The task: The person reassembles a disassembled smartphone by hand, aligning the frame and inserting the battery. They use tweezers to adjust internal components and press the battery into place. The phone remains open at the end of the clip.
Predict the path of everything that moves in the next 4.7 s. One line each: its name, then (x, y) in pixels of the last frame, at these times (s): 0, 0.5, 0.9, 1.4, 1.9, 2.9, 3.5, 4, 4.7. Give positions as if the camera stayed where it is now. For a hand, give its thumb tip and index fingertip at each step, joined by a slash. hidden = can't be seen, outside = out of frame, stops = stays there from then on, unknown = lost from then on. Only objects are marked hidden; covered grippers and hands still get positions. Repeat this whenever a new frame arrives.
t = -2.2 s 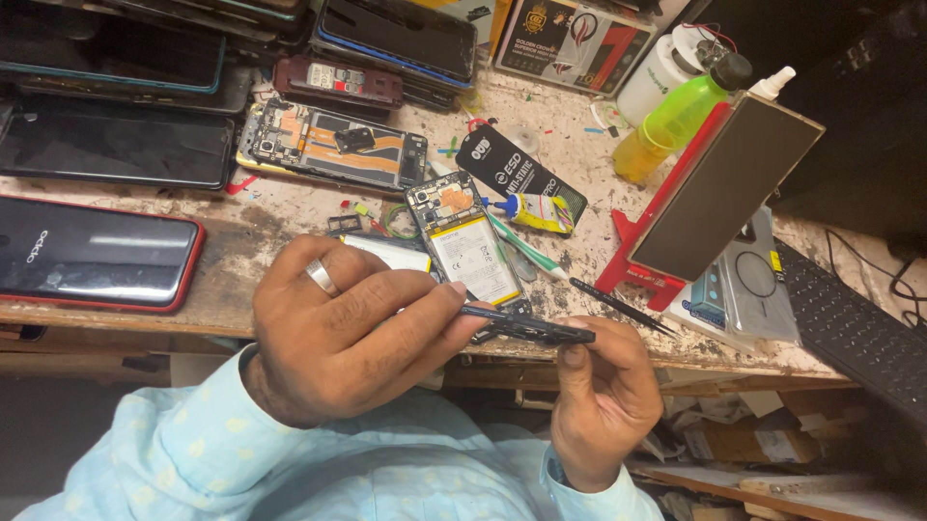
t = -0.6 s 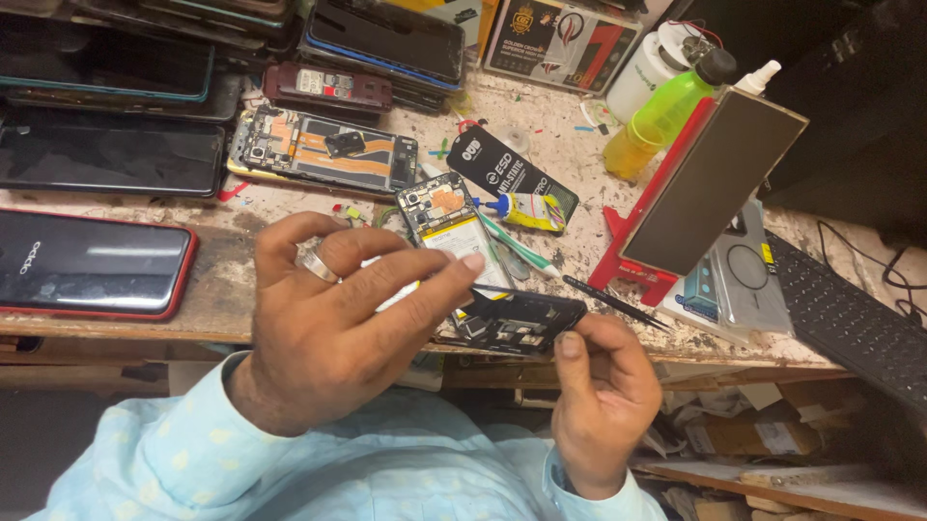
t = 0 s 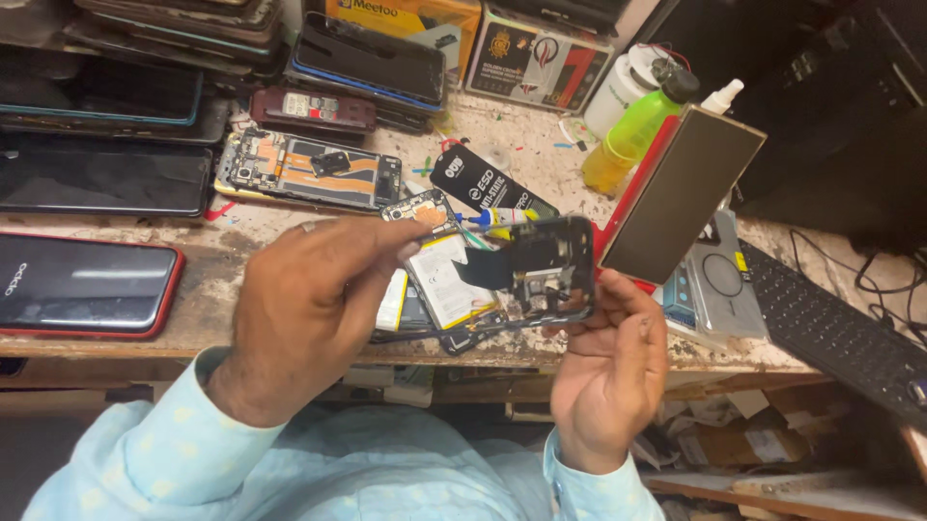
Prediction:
black plastic phone frame: (490, 272) (502, 233) (477, 222) (544, 250) (552, 243) (557, 232) (462, 267) (429, 288) (436, 285)
opened phone body with yellow-edged battery: (443, 272) (443, 272) (443, 272) (443, 272) (443, 272) (467, 286) (415, 294) (400, 305) (399, 309)
left hand: (396, 258)/(419, 230) (461, 256)/(483, 247) (461, 251)/(480, 248) (465, 300)/(465, 260) (400, 332)/(420, 311) (456, 301)/(459, 281) (436, 316)/(430, 275) (429, 323)/(424, 278) (442, 322)/(428, 272)
right hand: (639, 321)/(613, 282) (482, 372)/(492, 283) (448, 354)/(494, 273) (497, 315)/(539, 250) (519, 280)/(529, 231) (583, 274)/(540, 231) (470, 308)/(479, 250) (438, 344)/(426, 290) (446, 329)/(435, 276)

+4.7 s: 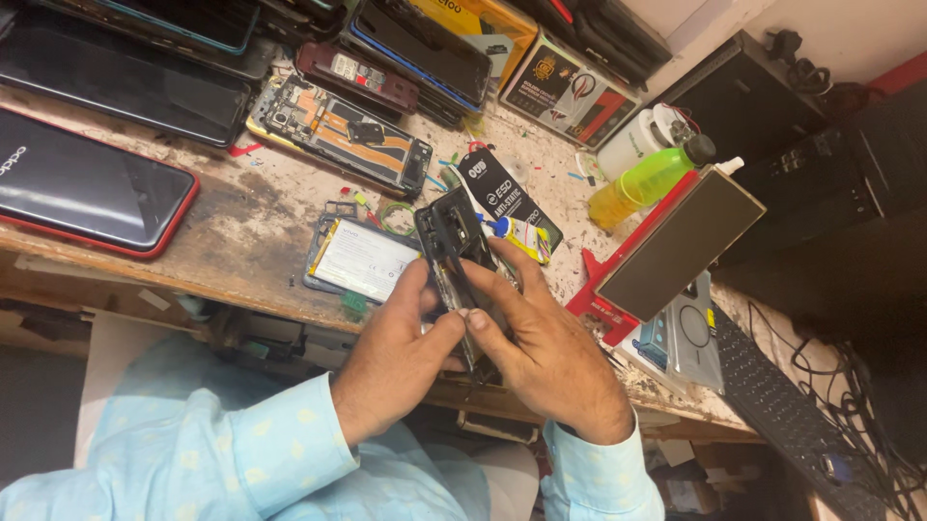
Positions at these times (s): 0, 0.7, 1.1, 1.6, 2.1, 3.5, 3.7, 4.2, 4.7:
black plastic phone frame: (469, 275) (474, 272) (472, 272) (472, 270) (485, 266) (489, 269) (490, 268) (485, 272) (483, 274)
right hand: (472, 319)/(467, 266) (476, 320)/(474, 265) (471, 317)/(471, 262) (471, 314)/(471, 259) (484, 303)/(470, 255) (489, 307)/(484, 257) stops

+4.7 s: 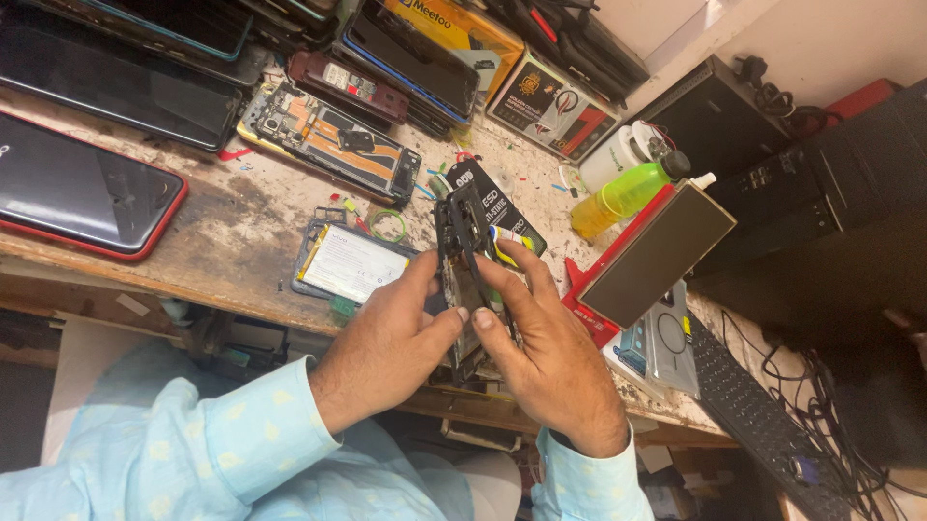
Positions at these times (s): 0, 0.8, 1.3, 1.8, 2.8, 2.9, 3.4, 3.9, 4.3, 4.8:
black plastic phone frame: (474, 278) (475, 276) (476, 276) (493, 277) (481, 275) (480, 274) (484, 276) (481, 276) (477, 269) (476, 256)
opened phone body with yellow-edged battery: (453, 288) (456, 287) (457, 287) (466, 291) (462, 286) (462, 285) (464, 287) (463, 288) (467, 280) (474, 270)
left hand: (461, 315)/(453, 261) (461, 314)/(451, 263) (461, 314)/(459, 266) (466, 320)/(460, 267) (467, 319)/(467, 266) (467, 319)/(467, 262) (471, 318)/(465, 267) (471, 319)/(456, 281) (467, 301)/(470, 245) (444, 279)/(456, 235)
right hand: (478, 315)/(476, 259) (481, 312)/(475, 260) (479, 314)/(470, 257) (493, 310)/(482, 264) (483, 315)/(480, 262) (483, 315)/(479, 262) (483, 314)/(483, 265) (480, 317)/(480, 265) (473, 319)/(495, 259) (457, 308)/(526, 247)

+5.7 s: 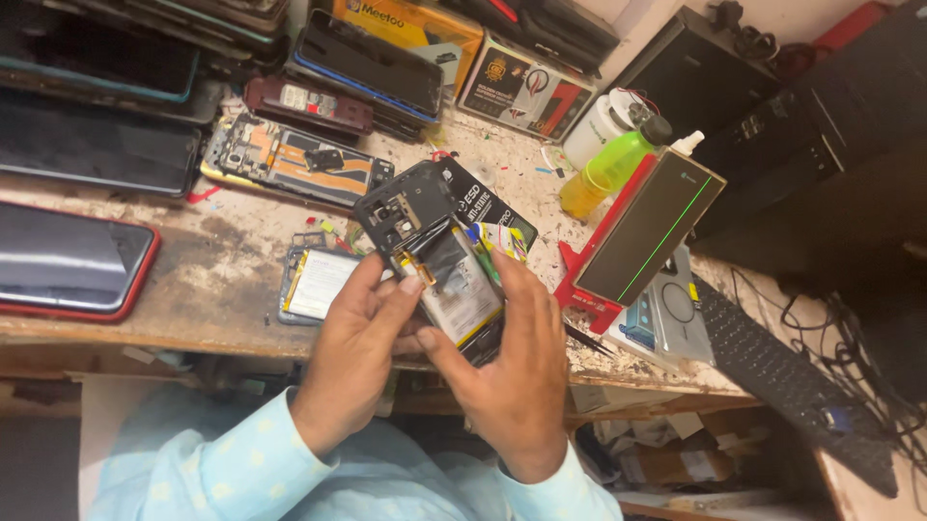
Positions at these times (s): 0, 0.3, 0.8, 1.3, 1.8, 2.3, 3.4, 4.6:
black plastic phone frame: (437, 268) (438, 269) (432, 273) (420, 293) (403, 312) (417, 322) (410, 330) (401, 334)
opened phone body with yellow-edged battery: (440, 278) (440, 275) (434, 279) (422, 297) (408, 315) (420, 327) (412, 336) (402, 340)
left hand: (415, 279)/(429, 255) (400, 286)/(419, 252) (398, 294)/(418, 262) (380, 303)/(404, 269) (355, 318)/(383, 278) (358, 335)/(384, 302) (364, 347)/(390, 307) (356, 358)/(381, 327)
right hand: (430, 333)/(504, 252) (487, 364)/(518, 299) (457, 378)/(467, 329) (439, 417)/(463, 348) (464, 444)/(491, 328) (444, 429)/(470, 305) (466, 346)/(458, 315) (457, 341)/(458, 326)

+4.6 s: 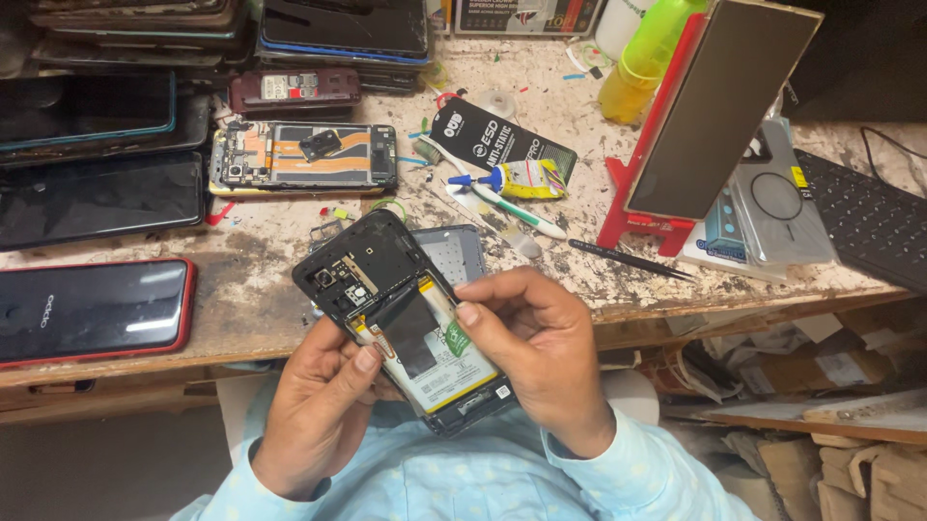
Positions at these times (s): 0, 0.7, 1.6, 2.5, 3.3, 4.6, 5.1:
black plastic phone frame: (406, 318) (405, 327) (407, 333) (440, 340) (449, 344) (451, 336) (449, 332)
opened phone body with yellow-edged battery: (408, 324) (408, 331) (410, 337) (441, 344) (451, 349) (452, 341) (449, 336)
left hand: (365, 353)/(389, 313) (370, 354)/(391, 317) (372, 368)/(391, 321) (406, 363)/(427, 315) (415, 361)/(437, 312) (393, 252)/(422, 264) (382, 239)/(420, 259)
right hand: (465, 314)/(465, 296) (462, 321)/(450, 291) (468, 318)/(452, 310) (479, 259)/(463, 257) (484, 242)/(460, 242) (479, 267)/(466, 265) (474, 264)/(461, 265)

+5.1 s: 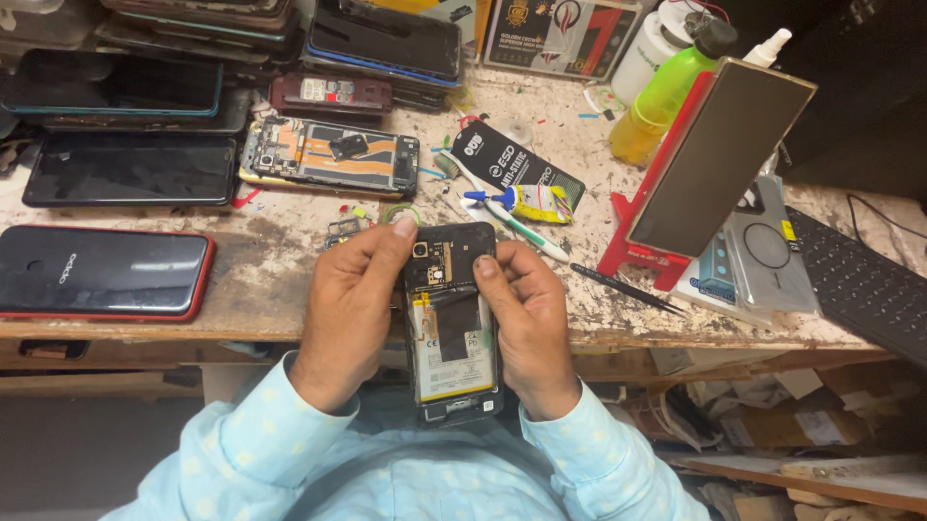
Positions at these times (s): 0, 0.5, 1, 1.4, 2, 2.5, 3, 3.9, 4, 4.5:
black plastic phone frame: (453, 321) (470, 296) (476, 287) (478, 275) (445, 234) (436, 230) (448, 228) (402, 291) (402, 291) (394, 292)
opened phone body with yellow-edged battery: (453, 326) (470, 300) (475, 291) (477, 279) (447, 239) (437, 235) (449, 234) (399, 294) (399, 294) (392, 295)
left hand: (404, 227)/(435, 251) (416, 312)/(444, 302) (427, 336)/(448, 323) (421, 346)/(450, 327) (403, 321)/(429, 293) (395, 317)/(424, 294) (392, 311)/(419, 272) (364, 261)/(365, 219) (362, 263)/(363, 221) (353, 268)/(363, 223)
right hand: (482, 262)/(470, 263) (511, 235)/(494, 241) (522, 231)/(505, 237) (525, 220)/(509, 228) (497, 320)/(475, 313) (489, 326)/(473, 320) (511, 313)/(502, 316) (426, 320)/(439, 297) (426, 320)/(437, 299) (419, 333)/(428, 298)

